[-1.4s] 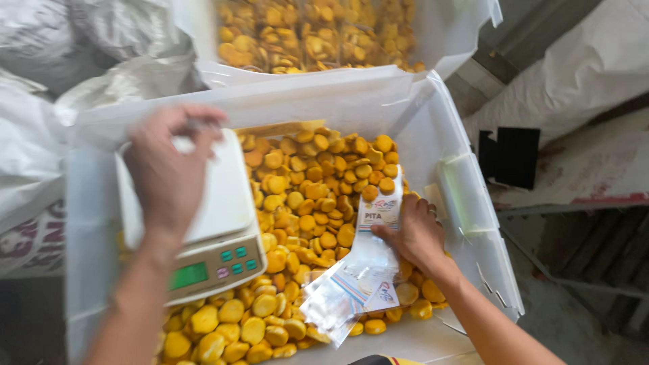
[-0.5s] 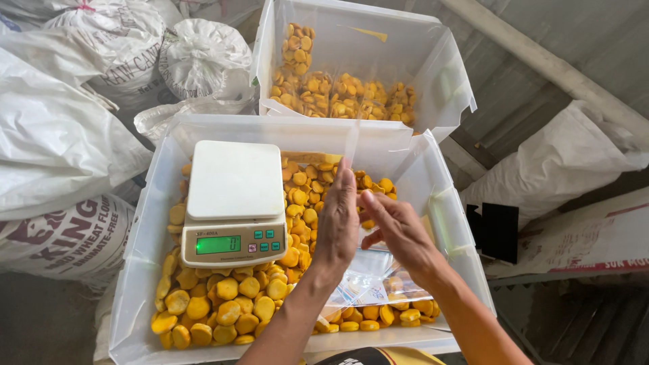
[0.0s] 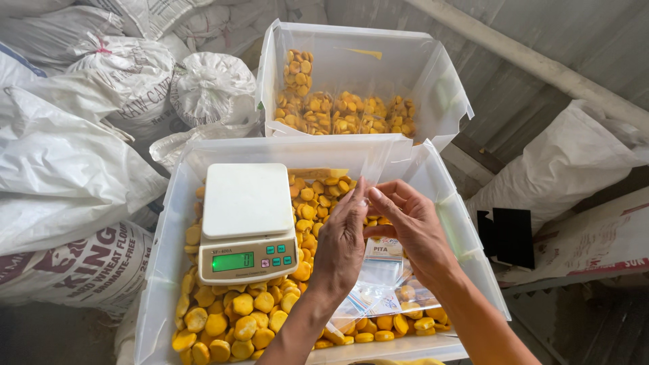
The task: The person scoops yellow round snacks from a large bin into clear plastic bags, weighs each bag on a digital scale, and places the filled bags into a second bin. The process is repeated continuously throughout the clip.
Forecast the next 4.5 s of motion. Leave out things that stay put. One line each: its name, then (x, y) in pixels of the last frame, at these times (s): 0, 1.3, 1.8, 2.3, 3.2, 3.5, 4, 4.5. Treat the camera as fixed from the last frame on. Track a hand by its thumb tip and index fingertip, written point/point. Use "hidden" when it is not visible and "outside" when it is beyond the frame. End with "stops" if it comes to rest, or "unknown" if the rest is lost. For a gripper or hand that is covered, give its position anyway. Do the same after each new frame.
clear plastic snack bag: (375, 172) (376, 231) (416, 218) (381, 241) (344, 218) (349, 208) (365, 236) (354, 223)
left hand: (359, 201)/(361, 178) (385, 197)/(391, 193) (372, 205)/(386, 192) (385, 266)/(405, 234) (324, 211)/(330, 173) (322, 226)/(330, 188) (344, 244)/(350, 221) (349, 232)/(345, 205)
right hand: (376, 192)/(362, 198) (389, 234)/(377, 225) (370, 230)/(373, 228) (371, 274)/(359, 263) (326, 246)/(312, 212) (324, 263)/(314, 224) (344, 240)/(336, 222) (342, 209)/(356, 180)

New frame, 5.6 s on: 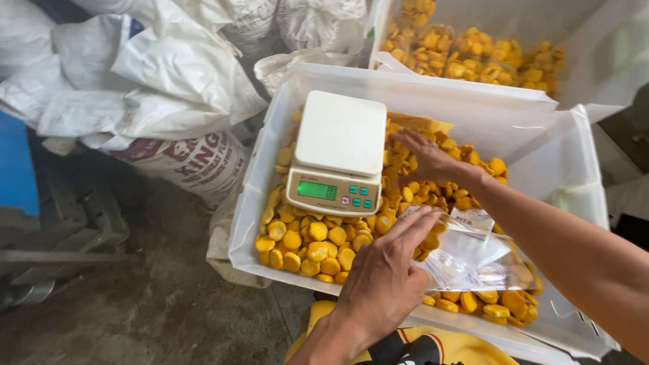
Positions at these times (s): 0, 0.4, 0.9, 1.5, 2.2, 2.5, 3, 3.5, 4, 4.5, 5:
clear plastic snack bag: (454, 243) (446, 218) (444, 220) (451, 224) (421, 219) (422, 222) (434, 228) (463, 210) (452, 209) (462, 208) (457, 199)
stack of empty labelled plastic bags: (475, 264) (475, 264) (475, 264) (475, 264) (475, 264) (469, 219) (464, 106) (451, 131) stops
left hand: (413, 266)/(429, 208) (408, 239)/(421, 184) (416, 239)/(433, 189) (439, 241)/(436, 188) (400, 242)/(398, 181) (396, 244)/(395, 178) (402, 248)/(406, 182) (439, 223)/(442, 167) (428, 228)/(429, 178) (442, 224)/(442, 179) (439, 215)/(437, 170)
right hand: (394, 188)/(392, 130) (403, 187)/(391, 161) (395, 203)/(392, 191) (485, 190)/(485, 181) (477, 279)/(448, 240) (463, 232)/(450, 217) (485, 111)/(493, 104) (467, 237)/(465, 209) (456, 285)/(462, 237) (451, 282)/(444, 239) (461, 270)/(447, 247)

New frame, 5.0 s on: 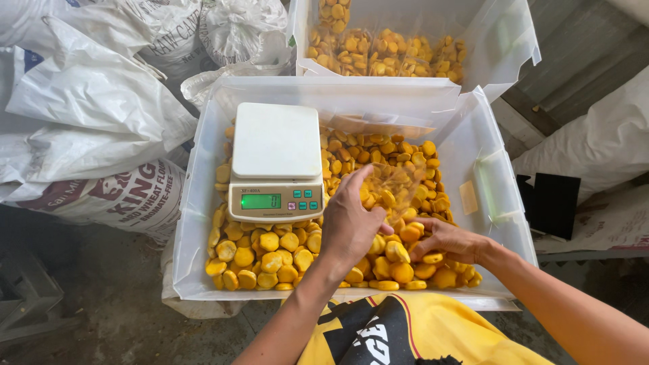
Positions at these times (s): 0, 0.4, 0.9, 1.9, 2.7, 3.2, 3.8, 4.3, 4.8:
clear plastic snack bag: (391, 191) (392, 189) (400, 201) (395, 200) (394, 195) stops
left hand: (378, 209)/(370, 166) (383, 209)/(372, 158) (398, 214)/(378, 163) (378, 212)/(367, 165) (387, 209)/(375, 162) (381, 213)/(366, 165) stops
right hand: (412, 255)/(398, 236) (448, 201)/(435, 170) (398, 212)/(389, 188) (398, 263)/(398, 218) (432, 182)/(448, 121) (436, 166)/(443, 152) (383, 274)/(382, 260) (454, 182)/(431, 176) (416, 195)/(402, 172)

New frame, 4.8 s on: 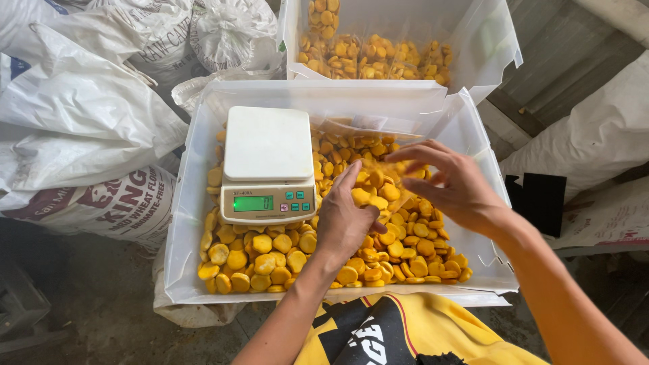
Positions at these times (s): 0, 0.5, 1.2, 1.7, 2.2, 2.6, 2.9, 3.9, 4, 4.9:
clear plastic snack bag: (381, 189) (434, 181) (430, 213) (274, 119) (243, 134) (244, 133) (244, 126) (244, 126) (244, 126) (278, 122)
left hand: (372, 210)/(357, 164) (410, 168)/(410, 130) (414, 208)/(416, 181) (249, 86)/(251, 47) (230, 89)/(226, 51) (188, 94)/(169, 55) (187, 145)/(178, 116) (199, 154)/(202, 129) (200, 152)/(203, 128) (272, 116)/(273, 108)
right hand: (404, 186)/(390, 165) (474, 188)/(468, 187) (447, 224)/(448, 222) (311, 83)/(319, 90) (275, 84)/(276, 86) (249, 70)/(248, 67) (252, 127)/(267, 95) (324, 64)/(313, 45) (352, 116)/(342, 101) (413, 233)/(414, 220)

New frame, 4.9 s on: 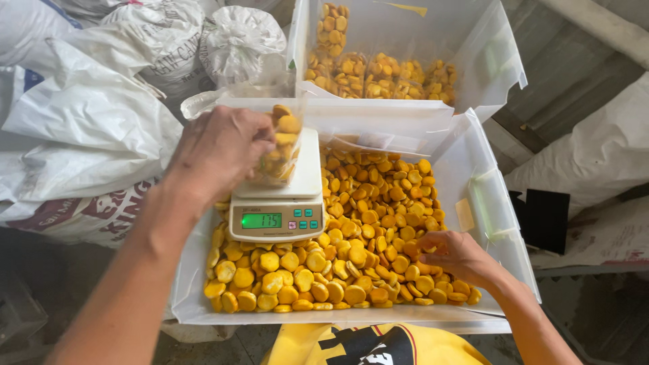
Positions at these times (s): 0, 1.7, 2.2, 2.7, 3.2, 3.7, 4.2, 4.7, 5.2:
clear plastic snack bag: (279, 145) hidden outside stops
clear plastic snack bag: hidden hidden hidden (431, 110) (375, 135) (373, 144) (354, 143) (363, 144) (379, 115)
left hand: (273, 141)/(274, 132) (369, 21)/(373, 22) (362, 107)/(368, 106) (422, 77)/(413, 81) (384, 107)/(379, 95) (398, 104)/(401, 99) (390, 116)/(382, 99) (394, 108)/(390, 90) (385, 65)/(377, 93)
right hand: (420, 260)/(420, 245) (406, 171)/(406, 168) (405, 203)/(405, 198) (437, 139)/(418, 143) (413, 105)/(405, 114) (410, 97)/(395, 103) (412, 103)/(402, 110) (408, 101)/(395, 109) (393, 105)/(386, 116)

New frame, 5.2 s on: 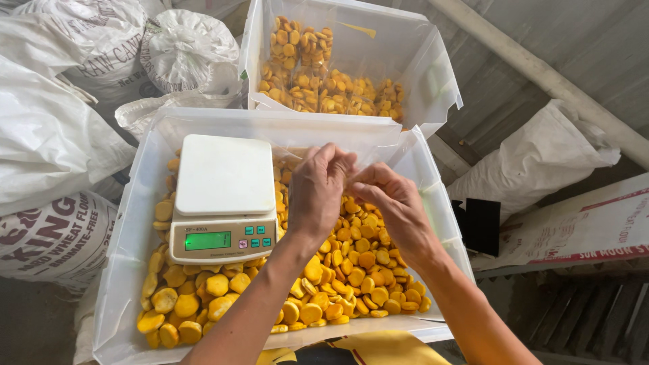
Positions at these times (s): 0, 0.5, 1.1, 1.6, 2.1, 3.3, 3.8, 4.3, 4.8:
clear plastic snack bag: (347, 193) (339, 227) (353, 211) (368, 203) (368, 221) (340, 224) (353, 225) (360, 227) (340, 225)
left hand: (352, 151)/(344, 168) (358, 148)/(345, 181) (343, 196)/(349, 196) (364, 203)/(372, 197) (357, 239)/(380, 209) (321, 234)/(328, 197) (330, 229)/(338, 191) (352, 228)/(350, 185) (324, 222)/(310, 174)
right hand: (359, 186)/(353, 192) (365, 183)/(368, 167) (360, 217)/(351, 219) (357, 198)/(354, 206) (346, 241)/(341, 234) (354, 293)/(346, 260) (414, 217)/(395, 193) (371, 227)/(369, 197) (321, 287)/(331, 237)

